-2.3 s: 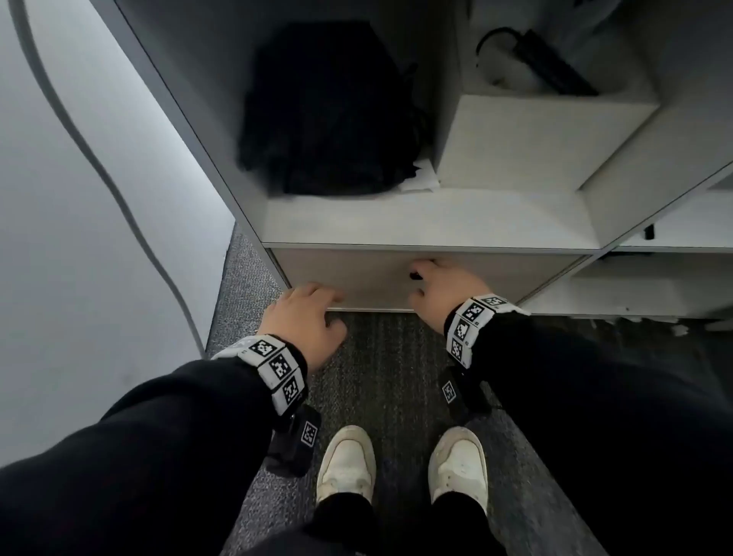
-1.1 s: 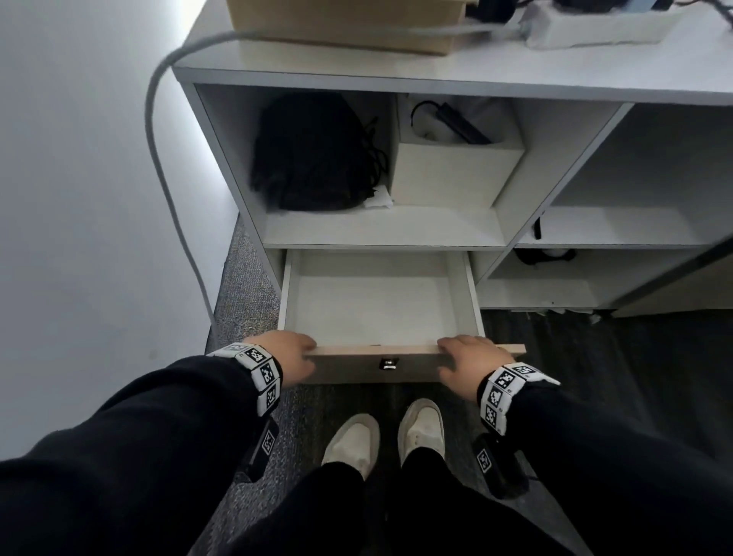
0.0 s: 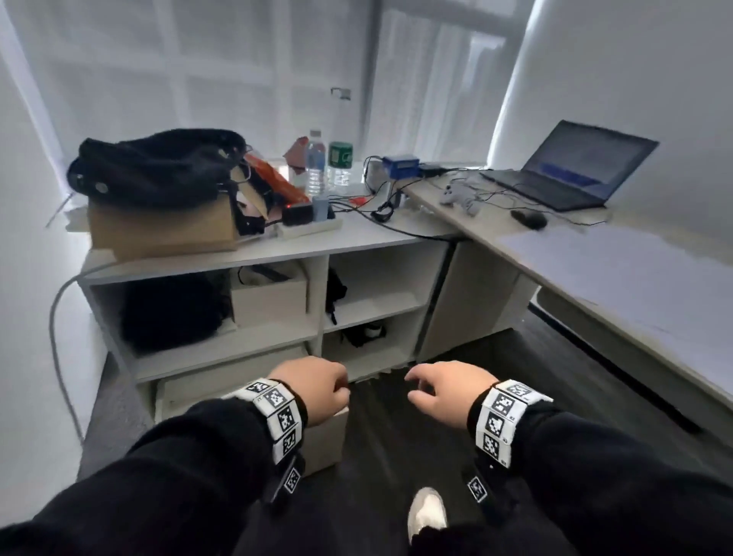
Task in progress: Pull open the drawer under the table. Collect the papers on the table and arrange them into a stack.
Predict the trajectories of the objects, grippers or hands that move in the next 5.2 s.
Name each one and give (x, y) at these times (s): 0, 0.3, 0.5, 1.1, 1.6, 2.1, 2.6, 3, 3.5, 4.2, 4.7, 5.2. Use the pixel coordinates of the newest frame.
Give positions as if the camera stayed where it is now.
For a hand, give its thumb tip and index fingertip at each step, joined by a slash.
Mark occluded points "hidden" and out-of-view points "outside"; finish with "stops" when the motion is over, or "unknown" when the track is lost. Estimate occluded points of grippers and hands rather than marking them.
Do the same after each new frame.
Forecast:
stack of white paper sheets: (693, 321) (693, 321) (693, 321) (693, 321) outside outside outside outside outside outside outside outside
left hand: (347, 386)/(345, 386) (529, 394)/(520, 388) (706, 442)/(693, 427) outside outside outside outside outside outside outside outside outside
right hand: (407, 392)/(405, 379) (635, 433)/(616, 404) outside outside outside outside outside outside outside outside outside outside

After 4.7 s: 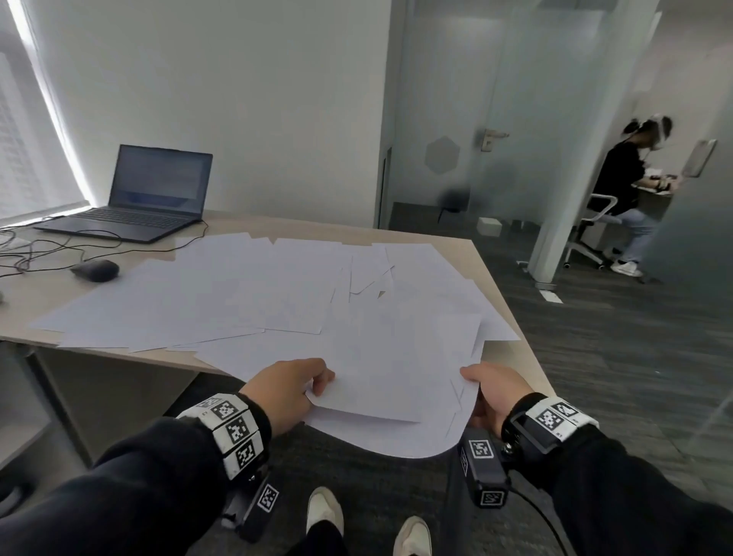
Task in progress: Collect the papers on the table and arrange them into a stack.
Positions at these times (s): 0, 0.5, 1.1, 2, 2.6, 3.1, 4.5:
stack of white paper sheets: (395, 378) (414, 374) (413, 349) (420, 367) (431, 379) (454, 390) (472, 377)
left hand: (294, 398)/(311, 394) (371, 455)/(390, 396) (334, 406)/(364, 400) (374, 420)/(403, 377) (386, 430)/(419, 410) (389, 399)/(370, 359) (376, 364)/(395, 359)
right hand: (462, 372)/(454, 372) (455, 382)/(450, 378) (492, 338)/(496, 338) (479, 409)/(485, 384) (482, 379)/(466, 406) (501, 407)/(503, 406) (524, 395)/(527, 392)

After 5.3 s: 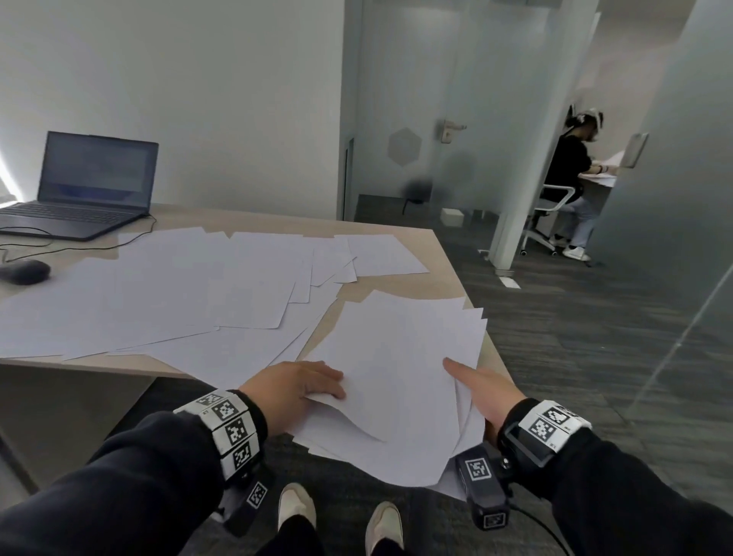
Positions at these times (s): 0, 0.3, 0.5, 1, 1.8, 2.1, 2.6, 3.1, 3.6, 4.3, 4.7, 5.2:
stack of white paper sheets: (395, 384) (408, 364) (415, 325) (413, 216) (422, 267) (432, 275) (410, 317) (418, 317) (386, 326) (381, 332) (382, 335) (368, 335)
left hand: (321, 403)/(349, 403) (317, 398)/(364, 360) (346, 328)/(331, 297) (357, 247)/(347, 239) (378, 289)/(362, 267) (368, 316)/(364, 286) (254, 404)/(237, 338) (223, 362)/(228, 372) (313, 371)/(327, 359) (302, 382)/(315, 354) (340, 354)/(339, 343) (278, 377)/(287, 372)
right hand: (439, 362)/(435, 373) (453, 374)/(447, 365) (465, 345)/(461, 332) (460, 260)/(458, 255) (441, 310)/(440, 304) (442, 320)/(442, 320) (428, 339)/(424, 343) (435, 343)/(435, 346) (408, 335)/(403, 352) stops

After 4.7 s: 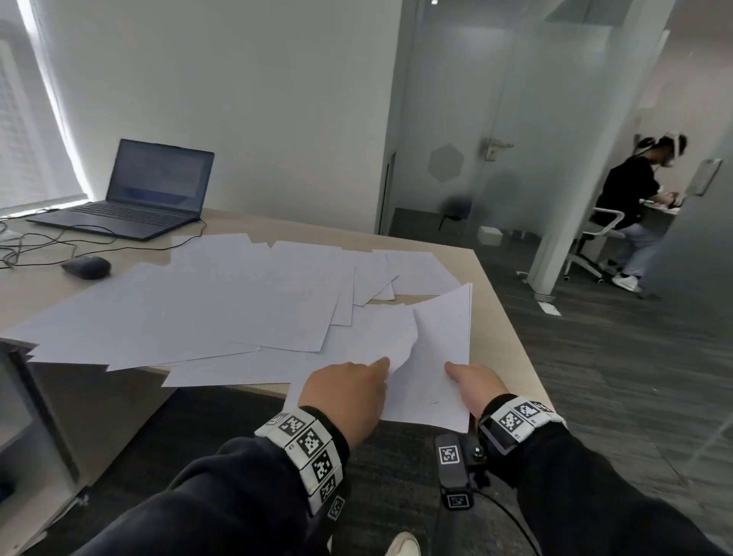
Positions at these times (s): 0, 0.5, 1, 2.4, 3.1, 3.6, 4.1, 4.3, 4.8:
stack of white paper sheets: (421, 361) (406, 360) (412, 370) (406, 364) (409, 366) (407, 365) (416, 356) (421, 350) (426, 374)
left hand: (378, 379)/(378, 367) (313, 395)/(322, 391) (338, 414)/(365, 407) (265, 400)/(280, 375) (321, 350)/(308, 368) (427, 406)/(411, 408) (378, 402)/(374, 378) (340, 379)/(333, 350) (324, 333)/(312, 306)
right hand: (445, 365)/(442, 380) (445, 364)/(444, 379) (434, 358)/(431, 370) (443, 381)/(441, 383) (444, 376)/(439, 377) (438, 353)/(434, 369) (441, 382)/(442, 377) (459, 390)/(455, 380) (464, 411)/(456, 394)

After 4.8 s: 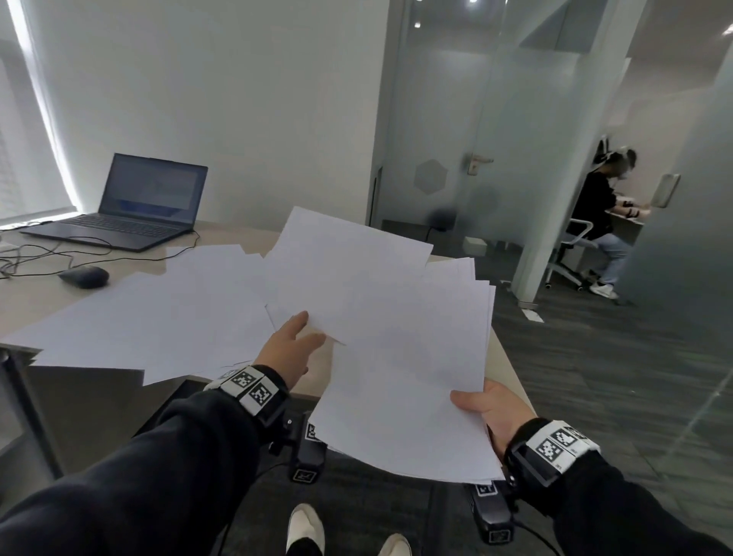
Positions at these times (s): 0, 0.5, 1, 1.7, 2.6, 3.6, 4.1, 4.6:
stack of white paper sheets: (412, 369) (440, 360) (444, 362) (389, 394) (411, 291) (374, 319) (364, 324) (357, 339)
left hand: (319, 333)/(307, 309) (252, 333)/(253, 323) (306, 280)/(328, 249) (342, 380)/(345, 346) (368, 299)/(355, 275) (281, 354)/(282, 341) (192, 372)/(212, 358) (278, 370)/(282, 373)
right hand: (447, 401)/(440, 387) (472, 379)/(469, 374) (467, 380)/(463, 377) (414, 385)/(412, 384) (441, 303)/(435, 304) (393, 350)/(391, 349) (377, 351)/(375, 354) (380, 362)/(375, 357)

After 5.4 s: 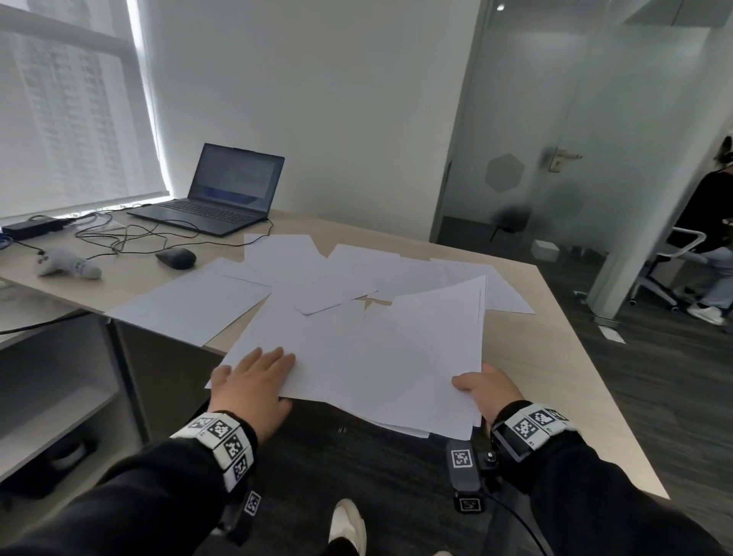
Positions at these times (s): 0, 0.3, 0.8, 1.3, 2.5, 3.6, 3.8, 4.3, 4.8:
stack of white paper sheets: (395, 358) (391, 361) (401, 365) (412, 366) (425, 370) (425, 371) (424, 373) (424, 376) (440, 385)
left hand: (286, 394)/(293, 346) (285, 397)/(316, 357) (307, 412)/(308, 350) (286, 385)/(308, 367) (312, 378)/(327, 378) (341, 407)/(347, 403) (385, 431)/(390, 431) (354, 377)/(329, 348) (405, 394)/(384, 356)
right hand: (454, 385)/(449, 377) (455, 379)/(450, 378) (452, 380)/(449, 379) (471, 387)/(465, 383) (478, 390)/(475, 398) (482, 388)/(480, 392) (478, 386)/(476, 392) (473, 398)/(469, 395) (470, 406)/(464, 398)

